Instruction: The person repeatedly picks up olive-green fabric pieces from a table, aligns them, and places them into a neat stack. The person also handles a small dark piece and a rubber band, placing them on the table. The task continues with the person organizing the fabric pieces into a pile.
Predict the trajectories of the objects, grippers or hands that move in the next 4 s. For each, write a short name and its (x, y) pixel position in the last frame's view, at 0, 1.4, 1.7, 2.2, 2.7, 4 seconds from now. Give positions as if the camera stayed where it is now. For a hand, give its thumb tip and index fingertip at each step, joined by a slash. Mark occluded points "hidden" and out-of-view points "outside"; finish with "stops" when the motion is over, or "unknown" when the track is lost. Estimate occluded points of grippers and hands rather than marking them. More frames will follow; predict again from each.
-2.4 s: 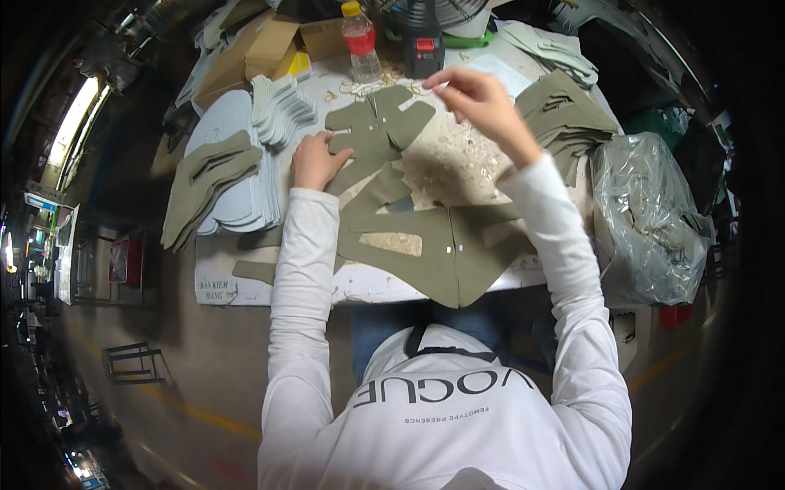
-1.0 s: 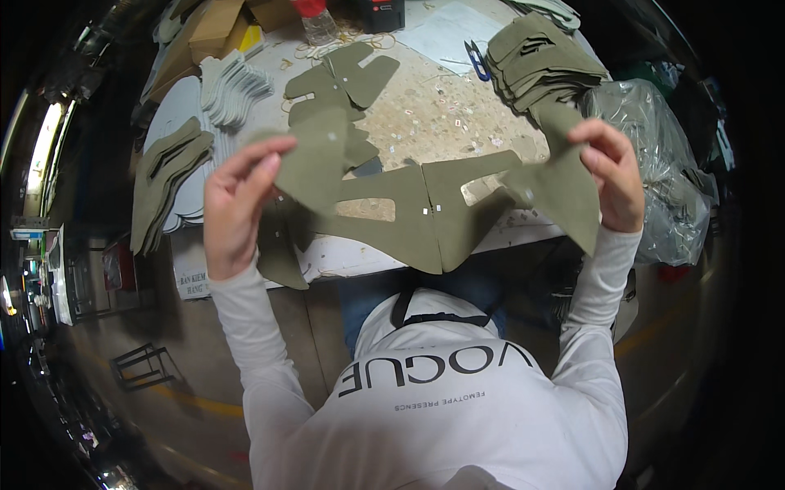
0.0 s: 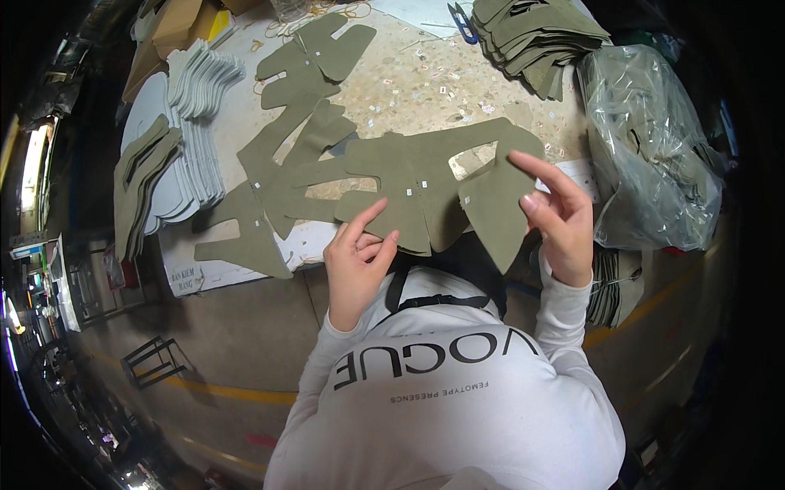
large olive forked fabric piece: (442, 178) (442, 178) (442, 178) (442, 178) (442, 178) (343, 178)
small olive notched fabric piece: (395, 220) (413, 237) (362, 211) stops
small olive notched fabric piece: (498, 202) (448, 193) (447, 198) (448, 202) (447, 202) (309, 210)
left hand: (394, 237)/(383, 203) (417, 195)/(406, 163) (431, 223)/(416, 175) (436, 238)/(412, 185) (436, 238)/(408, 186) (277, 234)/(292, 183)
right hand: (514, 200)/(506, 155) (455, 241)/(450, 218) (474, 205)/(491, 185) (488, 196)/(487, 177) (467, 222)/(463, 193) (445, 198)/(442, 156)

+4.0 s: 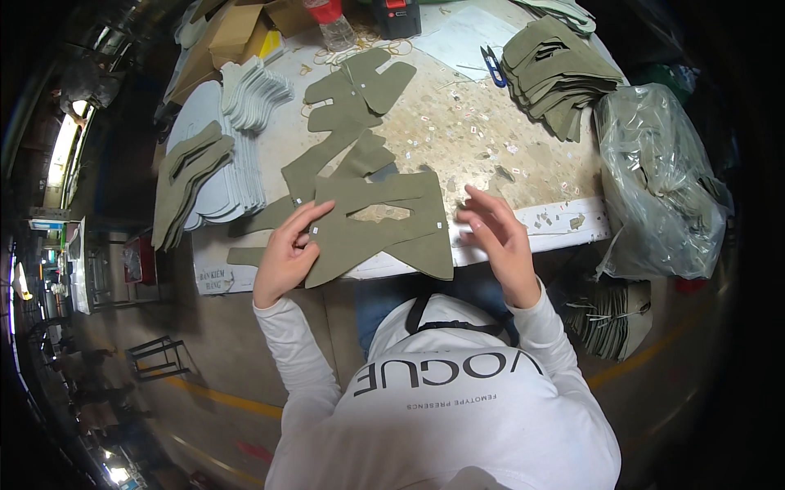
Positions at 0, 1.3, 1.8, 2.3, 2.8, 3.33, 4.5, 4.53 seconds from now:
large olive forked fabric piece: (426, 239) (394, 254) (379, 250) (405, 241) (456, 217) (337, 230) (180, 180) (182, 180)
large olive forked fabric piece: (380, 202) (346, 218) (344, 221) (369, 212) (367, 221) (374, 218) (184, 186) (185, 185)
small olive notched fabric piece: (427, 220) (426, 216) (428, 221) (461, 218) (451, 212) (338, 271) hidden hidden
small olive notched fabric piece: (343, 229) (339, 244) (340, 240) (340, 237) (340, 254) (324, 256) hidden hidden
left hand: (313, 247)/(332, 202) (313, 258)/(305, 238) (320, 251)/(310, 225) (323, 247)/(312, 212) (321, 266)/(318, 238) (319, 260)/(304, 229) (161, 200)/(161, 179) (161, 200)/(159, 179)
right hand: (469, 228)/(469, 190) (459, 246)/(432, 170) (450, 228)/(430, 197) (482, 219)/(464, 183) (443, 225)/(419, 181) (334, 261)/(315, 229) (429, 188)/(416, 180) (429, 189)/(416, 180)

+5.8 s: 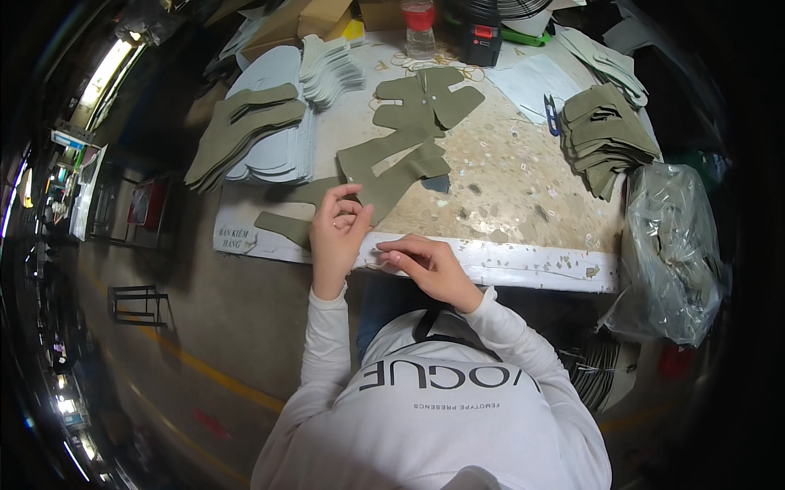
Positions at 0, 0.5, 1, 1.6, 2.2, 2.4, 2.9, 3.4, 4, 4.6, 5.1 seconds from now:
large olive forked fabric piece: (374, 181) (434, 217) (518, 231) (517, 227) stops
large olive forked fabric piece: (307, 214) (307, 214) (307, 214) (307, 214) (307, 214) (307, 214) (325, 219) (322, 216) (343, 237) (442, 232) (469, 228)
left hand: (370, 208)/(356, 188) (413, 269)/(409, 208) (489, 274)/(496, 223) (484, 267)/(494, 224) (346, 266)/(334, 251) (346, 272)/(330, 253) (331, 257)/(320, 244) (336, 251)/(326, 239) (339, 273)/(340, 272) (374, 210)/(387, 185) (426, 270)/(432, 250)
right hand: (389, 257)/(379, 246) (492, 175)/(434, 168) (612, 214)/(592, 190) (538, 231)/(553, 197) (482, 243)/(485, 206) (466, 249)/(469, 207) (469, 264)/(466, 225) (412, 280)/(400, 252) (366, 256)/(359, 220) (464, 256)/(455, 210) (482, 282)/(482, 255)

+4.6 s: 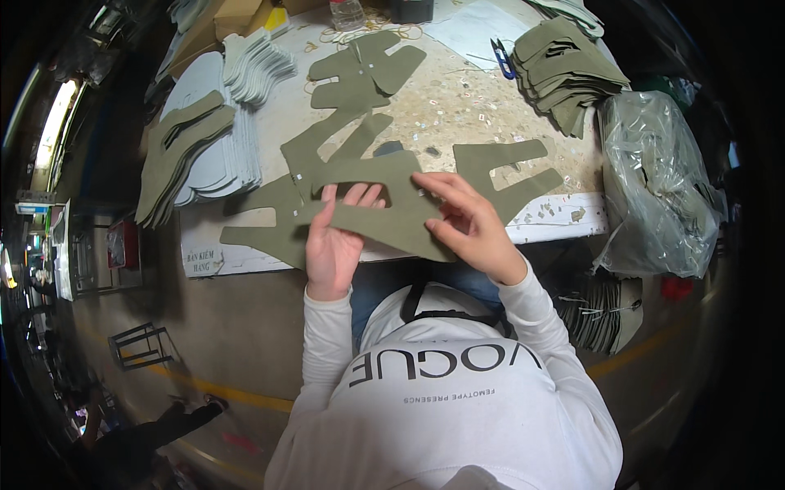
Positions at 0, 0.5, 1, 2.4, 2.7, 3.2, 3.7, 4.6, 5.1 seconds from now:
large olive forked fabric piece: (481, 174) (481, 174) (481, 174) (445, 166) (372, 184) (386, 199) (407, 214) stops
large olive forked fabric piece: (402, 208) (432, 198) (436, 197) (458, 208) (458, 208) (548, 211) (497, 157) (478, 206) (473, 206)
left hand: (328, 200)/(339, 169) (398, 250)/(399, 228) (436, 263)/(451, 248) (423, 188)/(427, 150) (364, 210)/(344, 170) (395, 223)/(362, 181) (392, 233)/(374, 201) (450, 259)/(457, 233) (360, 209)/(362, 180)
right hand: (435, 226)/(415, 180) (461, 248)/(455, 220) (483, 259)/(467, 236) (502, 225)/(497, 203) (452, 196)/(475, 142) (556, 212)/(556, 157) (506, 189)/(531, 137) (483, 245)/(501, 203) (547, 175)/(543, 152)

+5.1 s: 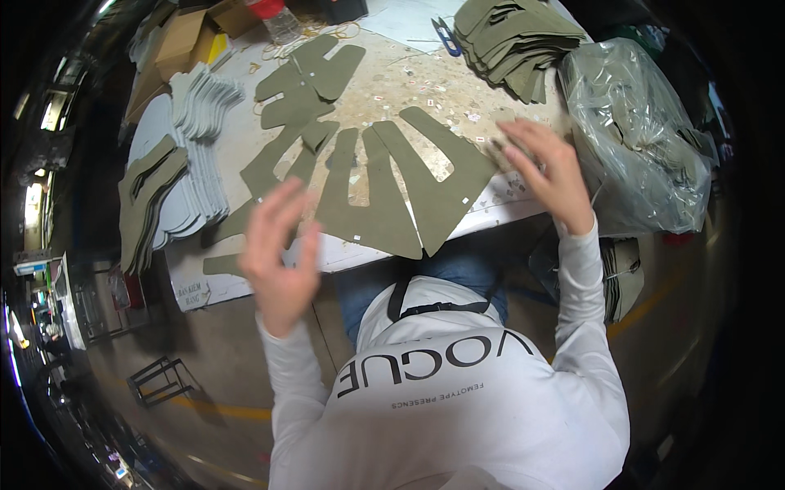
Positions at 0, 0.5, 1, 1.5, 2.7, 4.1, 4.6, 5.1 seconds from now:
small olive notched fabric piece: (329, 67) (329, 67) (323, 67) (367, 46) (363, 212) (350, 209) (350, 209) (364, 217)
small olive notched fabric piece: (291, 97) (296, 96) (294, 95) (287, 96) (280, 97) (446, 198) (446, 193) (453, 188)
left hand: (314, 224)/(310, 196) (287, 111)/(265, 104) (284, 106)/(274, 111) (264, 109)/(246, 98) (269, 105)/(253, 98) (419, 239)/(415, 204) (437, 241)/(426, 203) (341, 237)/(318, 227)
right hand: (510, 150)/(502, 126) (359, 57)/(369, 45) (346, 61)/(346, 43) (398, 23)/(387, 20) (405, 205)/(384, 182) (480, 169)/(470, 146) (472, 159)/(466, 137) (468, 183)/(487, 141)

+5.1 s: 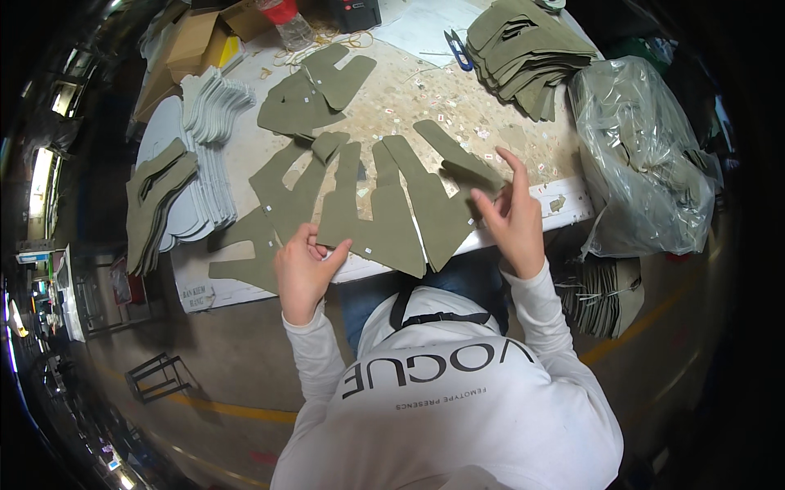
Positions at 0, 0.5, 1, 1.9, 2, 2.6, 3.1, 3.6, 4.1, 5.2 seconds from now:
large olive forked fabric piece: (368, 228) (338, 216) (411, 203) (354, 234) (361, 239) (375, 235) (373, 222) (381, 226) (379, 220) (152, 176)
large olive forked fabric piece: (442, 202) (499, 196) (534, 204) (431, 215) (435, 215) (457, 212) (464, 212) (498, 202) (408, 200) (152, 184)
small olive notched fabric piece: (370, 229) (325, 228) (408, 186) (364, 222) (366, 222) (366, 221) (371, 213) (368, 219) (362, 228) (130, 198)
small olive notched fabric piece: (460, 202) (524, 184) (558, 188) (452, 200) (454, 200) (471, 198) (471, 200) (530, 183) (386, 219) hidden
left hand: (348, 248)/(324, 236) (318, 231)/(308, 215) (388, 205)/(402, 156) (336, 243)/(328, 214) (348, 236)/(347, 205) (340, 236)/(349, 173) (360, 231)/(362, 188) (352, 234)/(354, 195) (353, 236)/(351, 199) (118, 206)/(111, 159)
right hand: (475, 199)/(495, 158) (546, 180)/(557, 146) (577, 177)/(575, 146) (460, 190)/(447, 155) (462, 192)/(450, 159) (496, 218)/(493, 186) (499, 204)/(494, 170) (547, 174)/(532, 138) (386, 213)/(369, 178) (458, 152)/(448, 132)

